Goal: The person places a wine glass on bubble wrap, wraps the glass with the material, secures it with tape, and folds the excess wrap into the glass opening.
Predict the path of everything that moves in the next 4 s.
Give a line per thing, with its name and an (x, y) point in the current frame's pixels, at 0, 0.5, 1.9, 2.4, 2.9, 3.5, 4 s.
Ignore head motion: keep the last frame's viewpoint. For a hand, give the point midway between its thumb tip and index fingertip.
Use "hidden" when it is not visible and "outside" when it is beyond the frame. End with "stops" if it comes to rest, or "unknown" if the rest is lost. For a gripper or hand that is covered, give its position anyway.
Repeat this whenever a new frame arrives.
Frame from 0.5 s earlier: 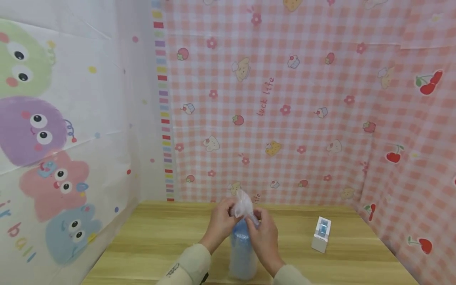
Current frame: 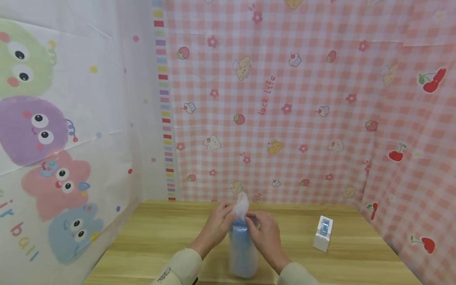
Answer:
left hand: (236, 206) (237, 213) (244, 232) (241, 236) (244, 235) (241, 229) (239, 228)
right hand: (244, 212) (246, 214) (244, 231) (244, 236) (247, 236) (252, 220) (254, 219)

